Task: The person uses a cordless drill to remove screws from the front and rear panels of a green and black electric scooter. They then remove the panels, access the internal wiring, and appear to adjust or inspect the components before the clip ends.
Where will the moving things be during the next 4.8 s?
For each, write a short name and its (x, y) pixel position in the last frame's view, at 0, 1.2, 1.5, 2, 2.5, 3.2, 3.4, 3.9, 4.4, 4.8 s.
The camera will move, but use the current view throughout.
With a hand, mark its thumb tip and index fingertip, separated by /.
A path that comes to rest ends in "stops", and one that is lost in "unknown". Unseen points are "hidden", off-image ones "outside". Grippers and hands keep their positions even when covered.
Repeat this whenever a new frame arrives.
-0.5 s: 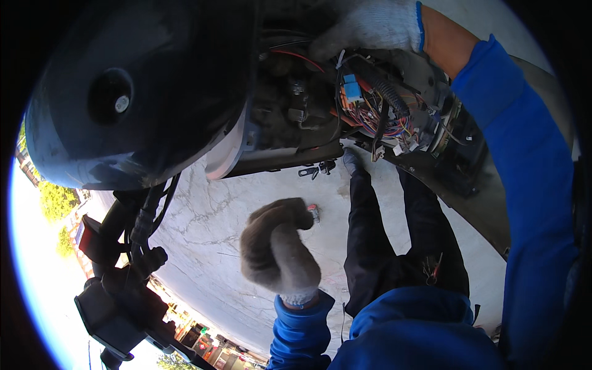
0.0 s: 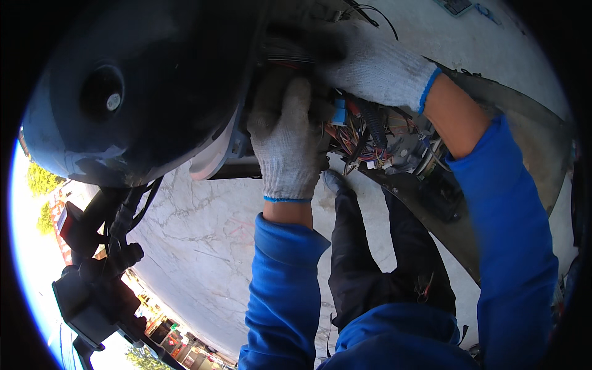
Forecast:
black cable bundle with coloured wires: (328, 79) (323, 72) (320, 74) (317, 70) (283, 93) (296, 91) (299, 91) (308, 90) (310, 75) (309, 74)
left hand: (301, 83)/(300, 73) (306, 79)/(293, 77) (300, 121)/(290, 100) (289, 133)/(289, 127) (300, 129)/(300, 120) (194, 216)/(194, 191) (191, 204)/(164, 190) (182, 211)/(173, 202) (302, 164)/(288, 137) (296, 101)/(284, 83)
right hand: (315, 69)/(313, 52) (327, 68)/(315, 55) (323, 65)/(311, 54) (336, 61)/(320, 48) (287, 106)/(289, 85) (276, 92)/(272, 72) (274, 98)/(272, 78) (316, 90)/(308, 81) (342, 78)/(308, 64) (347, 66)/(330, 62)

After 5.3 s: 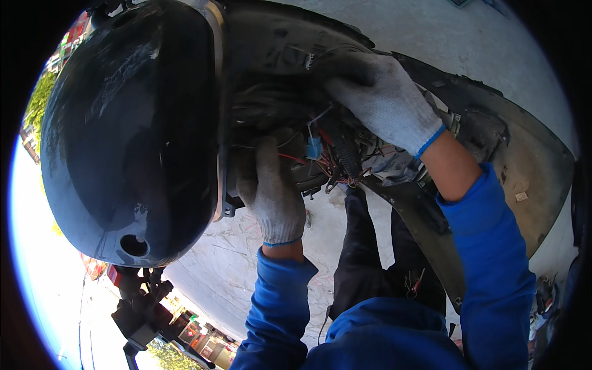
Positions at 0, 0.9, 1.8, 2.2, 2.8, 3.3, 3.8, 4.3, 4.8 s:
black cable bundle with coloured wires: (301, 104) (286, 106) (287, 103) (279, 106) (279, 102) (279, 100) (282, 97) (274, 89) (274, 92)
left hand: (284, 143)/(271, 132) (282, 145)/(274, 135) (280, 147)/(263, 126) (274, 142)/(245, 116) (273, 149)/(257, 126) (266, 152)/(259, 129) (270, 149)/(251, 121) (257, 160)/(258, 122) (264, 156)/(266, 128)
right hand: (331, 83)/(323, 78) (299, 110)/(297, 99) (299, 101)/(304, 101) (300, 104)/(300, 96) (295, 94)/(298, 94) (296, 97)/(297, 97) (307, 121)/(320, 109) (294, 99)/(305, 91) (308, 105)/(306, 96)

